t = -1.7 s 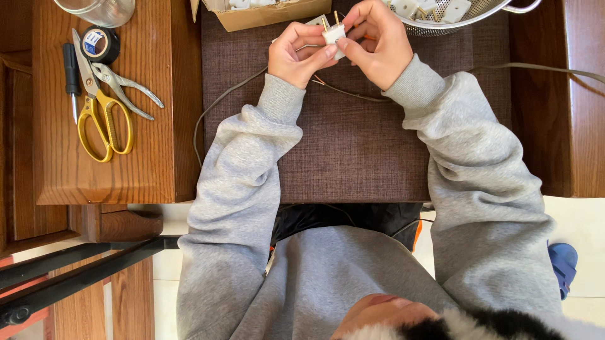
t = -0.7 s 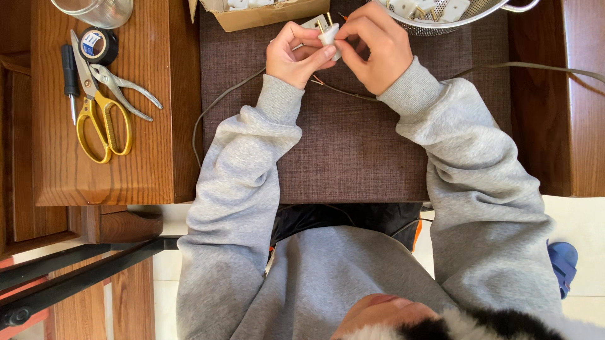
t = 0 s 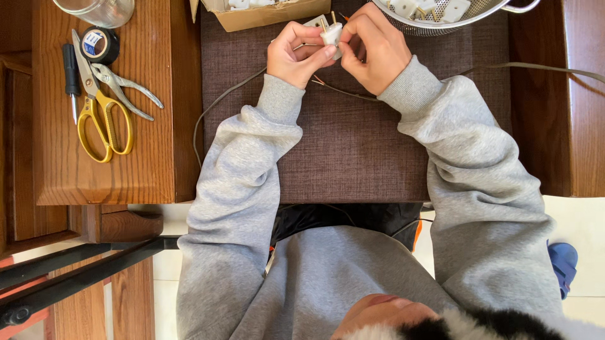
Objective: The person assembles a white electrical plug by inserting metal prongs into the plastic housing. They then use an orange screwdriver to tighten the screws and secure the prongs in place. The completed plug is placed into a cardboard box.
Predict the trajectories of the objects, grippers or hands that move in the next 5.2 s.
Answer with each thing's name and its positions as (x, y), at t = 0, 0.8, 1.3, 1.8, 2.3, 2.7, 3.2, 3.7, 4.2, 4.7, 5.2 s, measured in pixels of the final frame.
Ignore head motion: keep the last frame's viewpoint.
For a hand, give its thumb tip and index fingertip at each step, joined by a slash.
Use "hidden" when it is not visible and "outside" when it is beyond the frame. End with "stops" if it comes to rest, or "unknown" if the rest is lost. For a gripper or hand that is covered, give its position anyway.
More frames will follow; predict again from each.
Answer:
white two-prong plug: (331, 35) (327, 41) (322, 40) (327, 43) (327, 41) (331, 39) (334, 36) (313, 18) (308, 14) (313, 24) (309, 24)
tiny metal nut: hidden (361, 133) (361, 133) (361, 133) (361, 133) (404, 149) hidden hidden hidden hidden hidden
left hand: (335, 49)/(322, 38) (328, 44)/(318, 28) (321, 43)/(315, 26) (326, 46)/(321, 29) (326, 44)/(322, 28) (330, 44)/(326, 25) (332, 42)/(328, 21) (314, 27)/(301, 6) (314, 31)/(302, 12) (317, 31)/(308, 14) (311, 30)/(301, 6)
right hand: (345, 43)/(347, 44) (347, 34)/(348, 36) (356, 193)/(343, 161) (391, 150)/(383, 121) (429, 129)/(421, 124) (409, 148)/(411, 148) (390, 64)/(390, 67) (320, 0)/(318, 7) (317, 22)/(318, 20) (316, 28)/(327, 22) (358, 69)/(353, 60)

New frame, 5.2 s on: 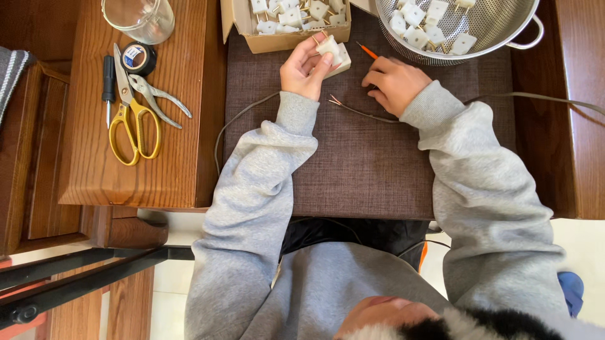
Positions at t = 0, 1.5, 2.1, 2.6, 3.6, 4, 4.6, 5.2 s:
white two-prong plug: (329, 50) (356, 74) (353, 69) (338, 54) (357, 85) (361, 89) stops
orange screwdriver: (372, 54) (372, 54) (372, 54) (382, 61) (436, 33) (419, 41) (422, 46) (418, 50)
left hand: (332, 55)/(323, 35) (356, 78)/(361, 59) (353, 74)/(356, 56) (330, 55)/(337, 32) (370, 94)/(363, 95) (370, 93)/(364, 98) (371, 91)/(366, 94) (375, 93)/(367, 95)
right hand: (371, 93)/(366, 85) (362, 65)/(366, 63) (367, 58)/(360, 71) (378, 75)/(393, 64) outside (436, 18)/(427, 24) (438, 24)/(427, 29) (426, 38)/(420, 33)

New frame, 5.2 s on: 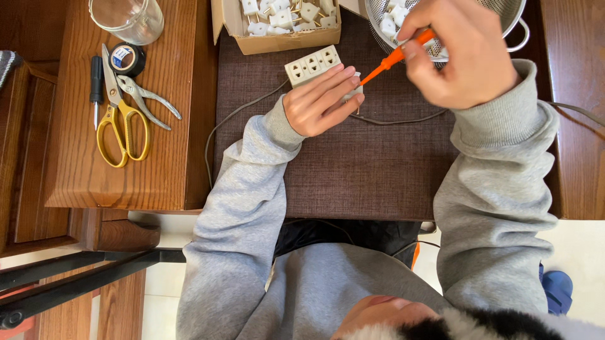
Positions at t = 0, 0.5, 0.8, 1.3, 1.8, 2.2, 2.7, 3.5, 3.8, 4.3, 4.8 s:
orange screwdriver: (398, 54) (393, 56) (396, 52) (396, 43) (393, 38) (392, 37) (392, 40) (392, 45) (393, 45) (393, 44) (385, 49)
left hand: (365, 95)/(357, 97) (364, 94)/(358, 93) (367, 98)/(363, 99) (364, 97)/(361, 94) (353, 88)/(356, 85) (355, 87)/(357, 86) stops
right hand: (413, 41)/(408, 36) (387, 49)/(397, 38) (380, 44)/(391, 21) (381, 31)/(404, 18) (406, 20)/(393, 4) (395, 26)/(395, 8) (392, 29)/(393, 2) (387, 36)/(392, 7) (388, 36)/(391, 10) (386, 34)/(391, 10) (375, 40)/(385, 18)

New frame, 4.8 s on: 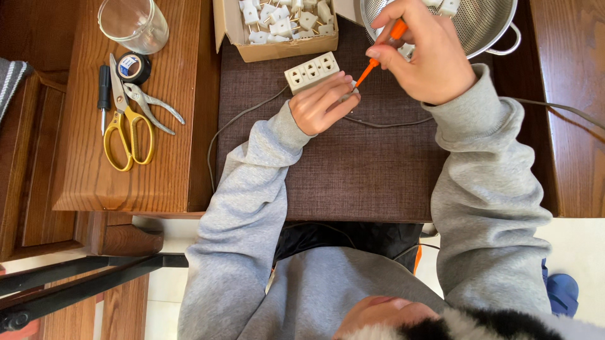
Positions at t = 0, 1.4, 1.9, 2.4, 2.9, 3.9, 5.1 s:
white two-prong plug: (349, 93) (336, 73) (337, 73) (339, 72) (340, 74) stops
orange screwdriver: (380, 54) (370, 61) (371, 60) (370, 60) (369, 63) (368, 65) (368, 71)
left hand: (355, 92)/(354, 97) (335, 75)/(339, 61) (335, 74)/(341, 60) (335, 75)/(340, 64) (337, 77)/(342, 66) (335, 77)/(340, 66) (343, 84)/(341, 78)
right hand: (370, 46)/(378, 25) (353, 70)/(353, 63) (355, 68)/(355, 64) (355, 71)/(354, 61) (355, 72)/(356, 67) (353, 73)/(353, 68) (357, 79)/(356, 77)

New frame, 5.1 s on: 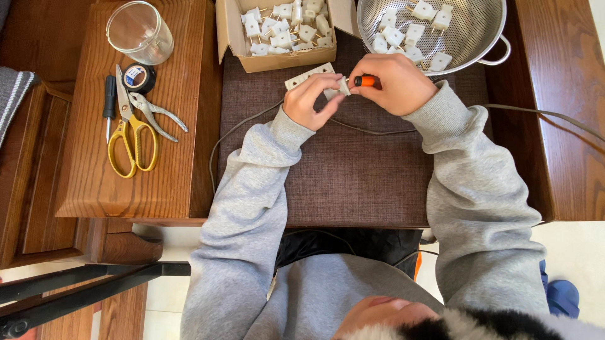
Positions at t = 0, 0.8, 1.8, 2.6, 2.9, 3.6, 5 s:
orange screwdriver: (365, 81) (367, 77) (370, 70) (367, 75) (367, 75) (368, 74) (364, 80)
left hand: (341, 94)/(339, 88) (340, 89)/(342, 77) (331, 87)/(330, 62) (340, 92)/(342, 73) stops
right hand: (354, 89)/(354, 87) (352, 86)/(352, 82) (354, 77)/(353, 73) (352, 83)/(348, 78) (352, 83)/(348, 78) (351, 82)/(348, 76) (348, 91)/(345, 83)

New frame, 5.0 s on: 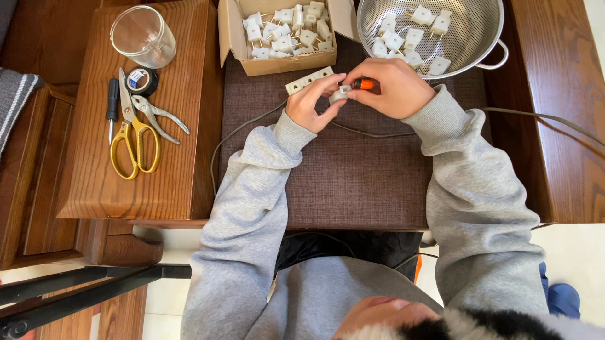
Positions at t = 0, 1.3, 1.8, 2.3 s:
white two-prong plug: (340, 93) (288, 43) (307, 50) (330, 66)
left hand: (343, 98)/(342, 76) (294, 49)/(281, 35) (316, 60)/(310, 40) (334, 71)/(331, 56)
right hand: (348, 94)/(345, 87) (365, 94)/(361, 78) (344, 72)/(344, 61) (348, 67)/(351, 76)

